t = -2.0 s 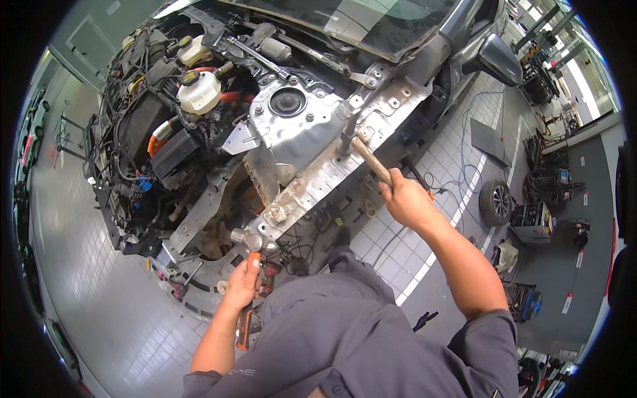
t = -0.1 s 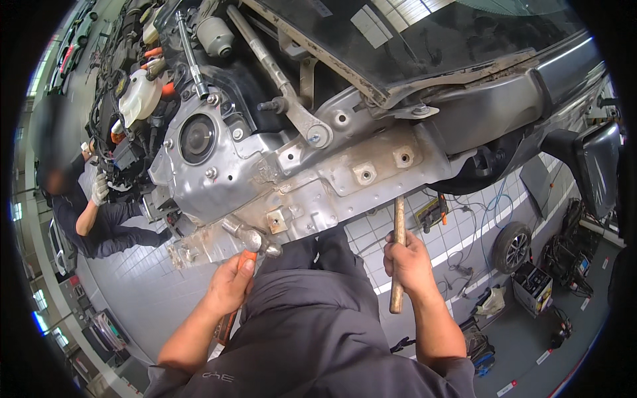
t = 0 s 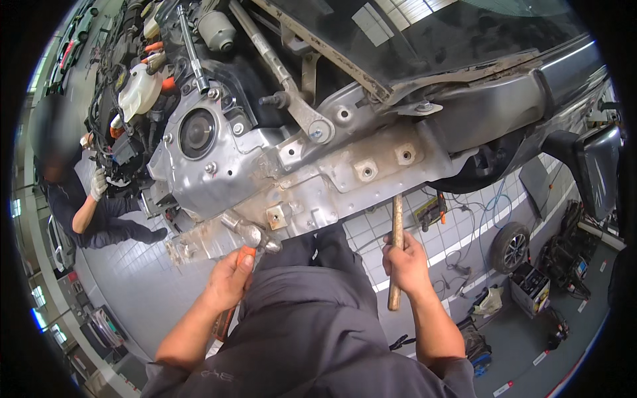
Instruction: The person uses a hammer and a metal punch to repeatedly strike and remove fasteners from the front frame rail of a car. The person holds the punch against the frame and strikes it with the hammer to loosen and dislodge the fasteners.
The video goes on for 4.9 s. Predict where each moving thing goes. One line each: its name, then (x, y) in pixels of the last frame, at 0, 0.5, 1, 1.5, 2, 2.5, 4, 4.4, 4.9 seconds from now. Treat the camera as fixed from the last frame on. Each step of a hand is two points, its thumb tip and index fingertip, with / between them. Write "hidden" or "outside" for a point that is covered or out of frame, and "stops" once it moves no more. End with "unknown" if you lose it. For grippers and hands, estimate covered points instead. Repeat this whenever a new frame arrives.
wooden-handled pick hammer: (397, 227) (401, 223) (383, 221) (369, 218) (367, 214) (369, 230) (349, 200) (354, 198) (355, 197)
orange-handled ball-peen hammer: (238, 277) (241, 274) (244, 295) (284, 292) (296, 284) (324, 276) (359, 220) (357, 222) (363, 232)
left hand: (249, 257)/(250, 272) (251, 254)/(252, 267) (257, 299)/(254, 295) (335, 267)/(325, 281) (340, 284)/(347, 276) (345, 291)/(350, 280) (323, 255)/(328, 243) (342, 249)/(350, 235) (353, 226)/(341, 234)
right hand: (385, 248)/(386, 241) (388, 238)/(387, 232) (367, 237)/(368, 228) (351, 233)/(354, 228) (351, 227)/(355, 224) (363, 241)/(350, 255) (352, 219)/(351, 215) (352, 219)/(351, 215) (357, 231)/(356, 227)

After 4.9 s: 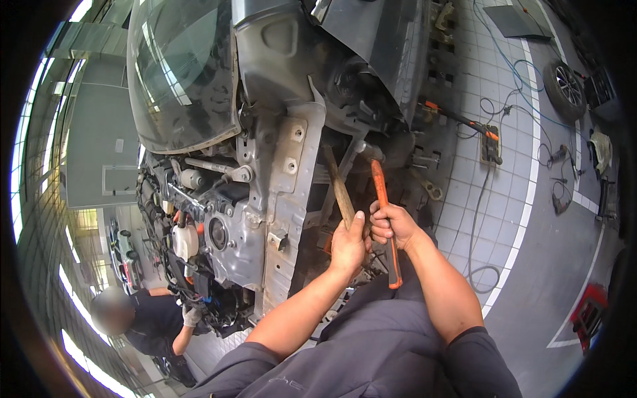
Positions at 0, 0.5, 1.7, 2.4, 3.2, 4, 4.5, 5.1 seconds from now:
wooden-handled pick hammer: (340, 191) (353, 195) (356, 193) (348, 192) (376, 188) (385, 190) (382, 176) (387, 160)
orange-handled ball-peen hammer: (383, 209) (401, 215) (398, 209) (386, 205) (392, 188) (384, 167) (387, 160) (389, 186)
left hand: (361, 211)/(362, 225) (369, 225)/(365, 237) (381, 219)/(383, 227) (368, 216)/(369, 224) (409, 213)/(405, 215) (427, 217)/(416, 220) (438, 230)/(435, 226) (452, 198)/(449, 196)
right hand: (378, 213)/(374, 211) (394, 222)/(393, 220) (392, 216)/(389, 213) (380, 207)/(377, 204) (392, 209)/(387, 209) (385, 176)/(365, 170) (391, 166)/(368, 160) (399, 186)/(385, 184)

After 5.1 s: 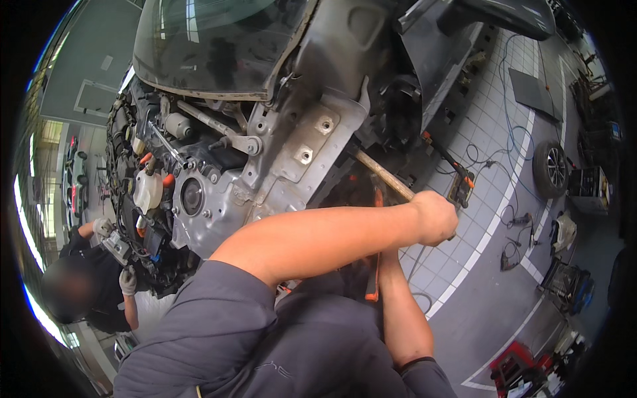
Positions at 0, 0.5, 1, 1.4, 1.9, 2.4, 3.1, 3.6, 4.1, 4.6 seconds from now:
wooden-handled pick hammer: (388, 178) (389, 176) (390, 176) (388, 173) (389, 170) (387, 171) (382, 161) (403, 195) (402, 204) (397, 175)
orange-handled ball-peen hammer: (378, 201) (369, 196) (369, 194) (371, 190) (361, 248) (358, 247) (365, 243) (381, 219) (400, 284) (407, 273)
left hand: (436, 234)/(432, 231) (437, 228)/(432, 224) (436, 228)/(433, 225) (436, 226)/(434, 223) (441, 220)/(435, 217) (441, 220)/(435, 217) (424, 207)/(417, 202) (448, 268)/(449, 265) (439, 269)/(441, 266) (433, 230)/(437, 226)
right hand: (388, 204)/(374, 198) (375, 212)/(356, 212) (369, 208)/(353, 211) (370, 210)/(355, 214) (366, 209)/(352, 199) (363, 209)/(355, 217) (364, 225)/(361, 218) (391, 225)/(378, 225) (397, 262)/(397, 263) (402, 272)/(403, 270)

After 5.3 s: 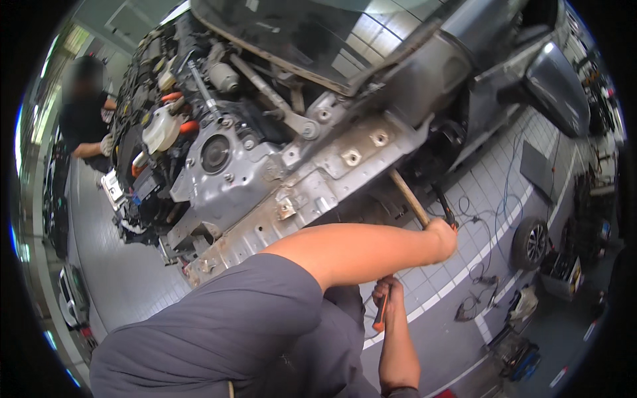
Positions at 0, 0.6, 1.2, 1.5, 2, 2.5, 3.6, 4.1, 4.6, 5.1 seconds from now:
wooden-handled pick hammer: (412, 201) (410, 198) (410, 198) (408, 197) (413, 199) (426, 242) (290, 143) (303, 139) (301, 127) (293, 146)
orange-handled ball-peen hammer: (384, 295) (382, 213) (382, 212) (381, 213) (376, 210) (393, 308) (460, 372) hidden hidden hidden
left hand: (435, 251)/(437, 248) (437, 257)/(437, 254) (436, 256)/(437, 253) (436, 256)/(436, 253) (435, 256)/(437, 254) (459, 323)/(457, 314) (327, 160)/(323, 168) (342, 176)/(322, 175) (337, 157)/(318, 163) (324, 171)/(310, 174)
right hand: (386, 278)/(387, 278) (398, 232)/(378, 228) (394, 230)/(377, 222) (392, 232)/(378, 221) (393, 232)/(383, 225) (405, 276)/(404, 277) outside/(432, 392) unknown

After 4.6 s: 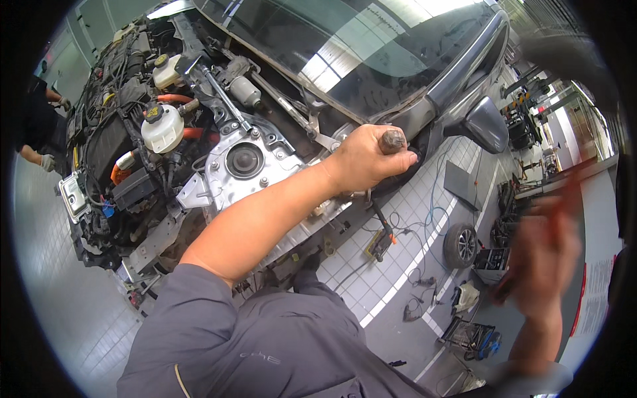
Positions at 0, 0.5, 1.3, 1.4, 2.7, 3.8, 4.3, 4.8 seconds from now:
wooden-handled pick hammer: (389, 144) (385, 154) (370, 213) (382, 216) (348, 266) (238, 337) (247, 327) (245, 328)
orange-handled ball-peen hammer: (562, 204) (538, 202) (414, 248) (415, 243) (411, 221) (435, 194) (413, 209) (389, 203)
left hand: (413, 160)/(397, 164) (408, 166)/(393, 169) (384, 280)/(367, 278) (392, 284)/(375, 283) (330, 300)/(328, 286) (246, 350)/(245, 354) (253, 342)/(253, 346) (252, 342)/(251, 347)
right hand: (530, 228)/(533, 211) (502, 234)/(506, 219) (402, 252)/(401, 253) (401, 247)/(399, 248) (389, 237)/(395, 230) (417, 206)/(412, 206) (393, 217)/(394, 211) (385, 215)/(388, 206)

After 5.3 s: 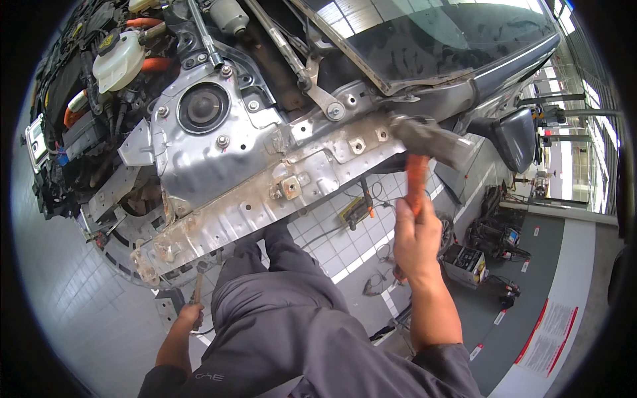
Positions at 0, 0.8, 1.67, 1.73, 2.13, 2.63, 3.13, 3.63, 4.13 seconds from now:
orange-handled ball-peen hammer: (415, 191) (388, 205) (417, 250) (434, 273) (419, 261) (371, 240) (356, 240) (343, 241) (325, 263)
left hand: (203, 307)/(199, 313) (202, 301)/(201, 307) (203, 293)/(204, 300) (204, 292)/(206, 300) (205, 293)/(206, 302) (193, 292)/(193, 300) (195, 290)/(197, 299) (195, 294)/(196, 301) (196, 301)/(195, 307)
right hand: (396, 206)/(403, 199) (376, 210)/(383, 211) (375, 250)/(374, 252) (402, 275)/(393, 274) (394, 265)/(389, 260) (358, 248)/(370, 221) (345, 250)/(356, 242) (336, 253)/(344, 246) (315, 266)/(326, 263)

